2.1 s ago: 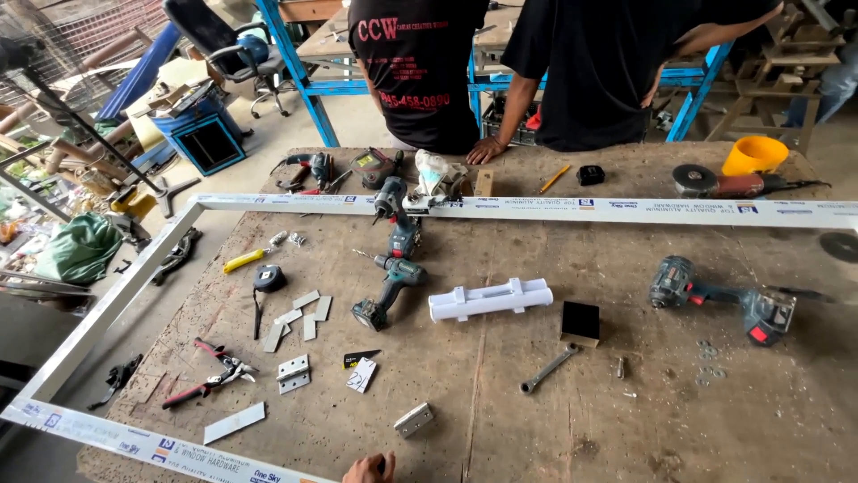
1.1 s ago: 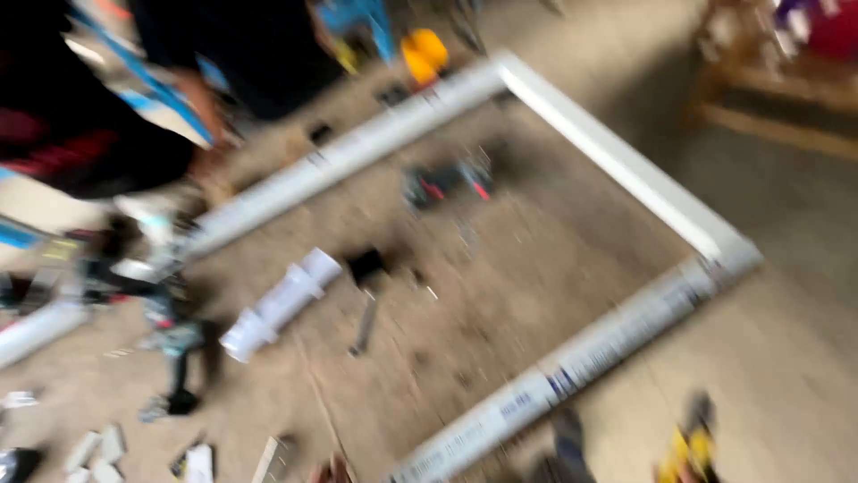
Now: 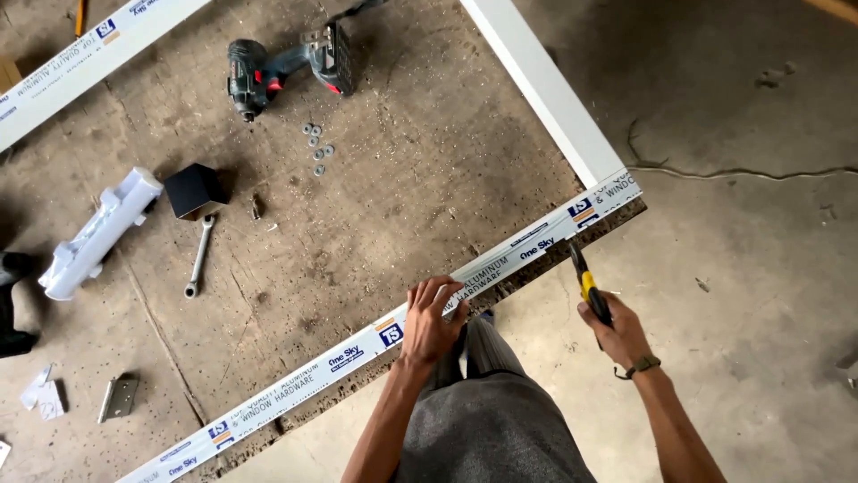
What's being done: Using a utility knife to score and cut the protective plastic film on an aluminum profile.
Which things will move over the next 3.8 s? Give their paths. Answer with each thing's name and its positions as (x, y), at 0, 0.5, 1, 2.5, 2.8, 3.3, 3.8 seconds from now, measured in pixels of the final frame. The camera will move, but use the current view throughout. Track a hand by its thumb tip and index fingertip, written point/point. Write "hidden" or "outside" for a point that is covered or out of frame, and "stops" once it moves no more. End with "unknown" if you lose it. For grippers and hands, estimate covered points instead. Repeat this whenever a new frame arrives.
yellow and black pliers: (591, 293) (593, 287) (596, 286) (634, 270) (591, 274) (632, 260) (600, 281)
small grey metal plate: (452, 303) (553, 232) (559, 227) stops
left hand: (464, 299)/(461, 289) (556, 259)/(539, 216) (569, 246)/(547, 211) (540, 236)/(544, 209) stops
right hand: (577, 306)/(584, 304) (585, 304)/(593, 308) (593, 306)/(599, 312) (614, 289)/(625, 286) (575, 280)/(579, 273) (616, 274)/(628, 279) (593, 298)/(594, 282)

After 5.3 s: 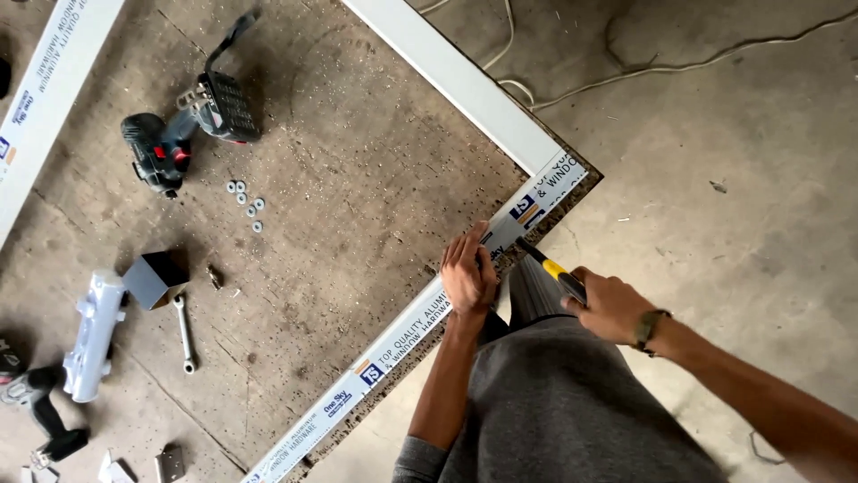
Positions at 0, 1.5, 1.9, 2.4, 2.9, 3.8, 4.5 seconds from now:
yellow and black pliers: (558, 274) (567, 265) (568, 263) (570, 262) (585, 260) (581, 247) (572, 264)
left hand: (478, 249)/(488, 229) (531, 242)/(496, 206) (530, 241)/(495, 207) (527, 239)/(494, 207) (502, 245)/(490, 208) (508, 240)/(487, 209) (523, 234)/(492, 204)
right hand: (563, 302)/(568, 291) (564, 287)/(561, 248) (565, 283)/(561, 243) (567, 283)/(562, 247) (579, 285)/(585, 275) (565, 256)/(557, 241) (564, 278)/(558, 262)

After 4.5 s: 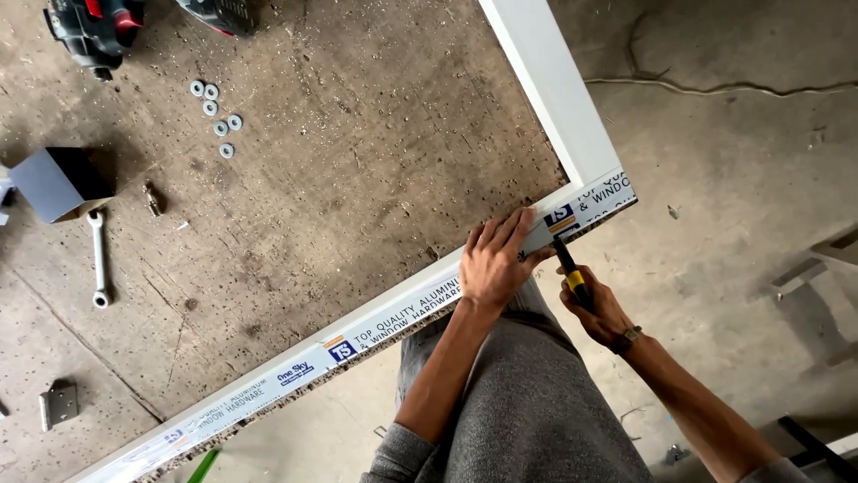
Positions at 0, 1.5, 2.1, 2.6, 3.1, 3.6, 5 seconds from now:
yellow and black pliers: (575, 280) (634, 283) (572, 270) (621, 305) (613, 314) (604, 302) (590, 270)
small grey metal plate: (536, 237) (534, 237) (532, 243) (533, 240) (536, 243) (540, 259) (417, 313)
left hand: (553, 250)/(531, 209) (523, 257)/(528, 213) (524, 259)/(526, 214) (511, 249)/(524, 213) (561, 258)/(531, 214) (571, 268)/(565, 245) (432, 297)/(416, 279)
right hand: (563, 293)/(560, 274) (612, 291)/(623, 300) (558, 271)/(562, 268) (605, 328)/(611, 333) (600, 333)/(604, 308) (602, 321)/(597, 297) (581, 297)/(591, 262)

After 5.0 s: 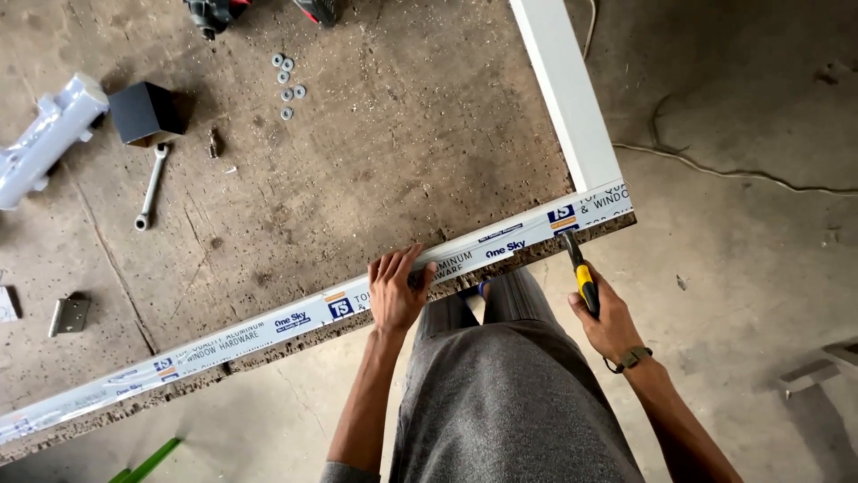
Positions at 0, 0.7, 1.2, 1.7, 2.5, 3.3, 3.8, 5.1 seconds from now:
yellow and black pliers: (583, 275) (552, 296) (538, 292) (541, 297) (525, 355) (356, 355) (360, 356) (364, 354)
small grey metal plate: (417, 278) (417, 278) (416, 279) (415, 276) hidden (302, 315) stops
left hand: (434, 265)/(422, 247) (433, 264)/(422, 248) (433, 265)/(421, 250) (435, 269)/(422, 249) (451, 289)/(433, 247) (314, 339)/(291, 297) stops
right hand: (571, 297)/(586, 269) (543, 317)/(553, 282) (528, 313)/(539, 282) (529, 317)/(541, 284) (512, 366)/(519, 336) (341, 371)/(363, 342) (349, 370)/(368, 339) (350, 370)/(369, 345)

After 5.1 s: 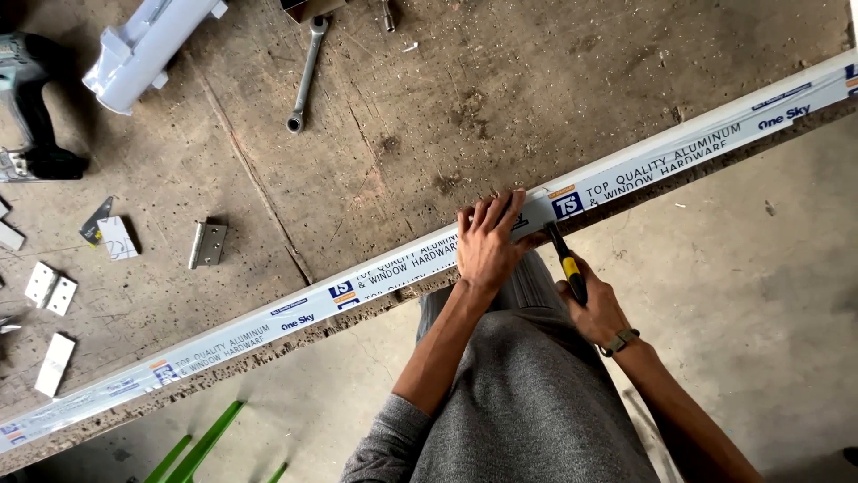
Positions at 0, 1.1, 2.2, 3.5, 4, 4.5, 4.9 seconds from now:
yellow and black pliers: (570, 266) (565, 258) (617, 282) (569, 268) (564, 260) (567, 267) (565, 270)
right hand: (560, 283)/(568, 257) (548, 268)/(554, 263) (580, 278)/(590, 288) (560, 284)/(562, 265) (552, 272)/(557, 262) (554, 281)/(555, 265) (550, 285)/(556, 264)

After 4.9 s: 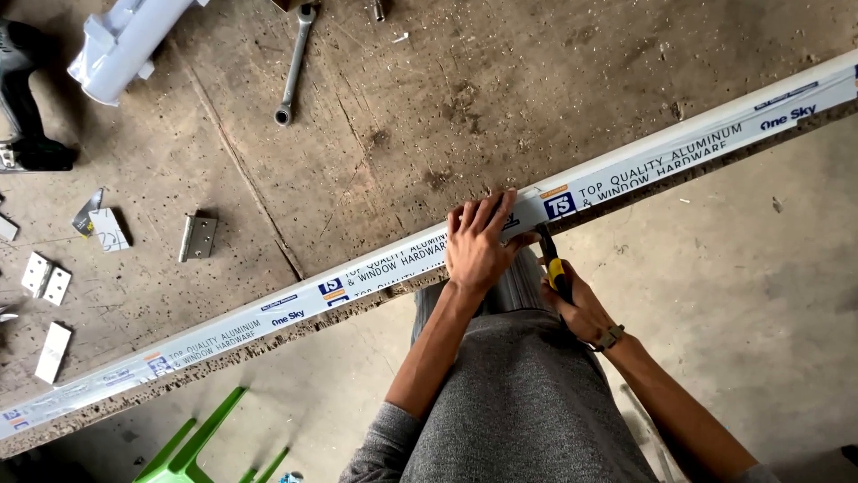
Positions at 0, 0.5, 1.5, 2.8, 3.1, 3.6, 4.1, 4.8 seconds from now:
yellow and black pliers: (555, 268) (590, 284) (570, 276) (572, 264) (573, 263) (572, 263) (577, 268) (621, 253)
right hand: (540, 284)/(547, 262) (566, 280)/(572, 285) (562, 302)/(564, 296) (571, 289)/(572, 249) (571, 287)/(573, 248) (569, 285)/(571, 247) (571, 289)/(568, 276) (586, 262)/(601, 265)

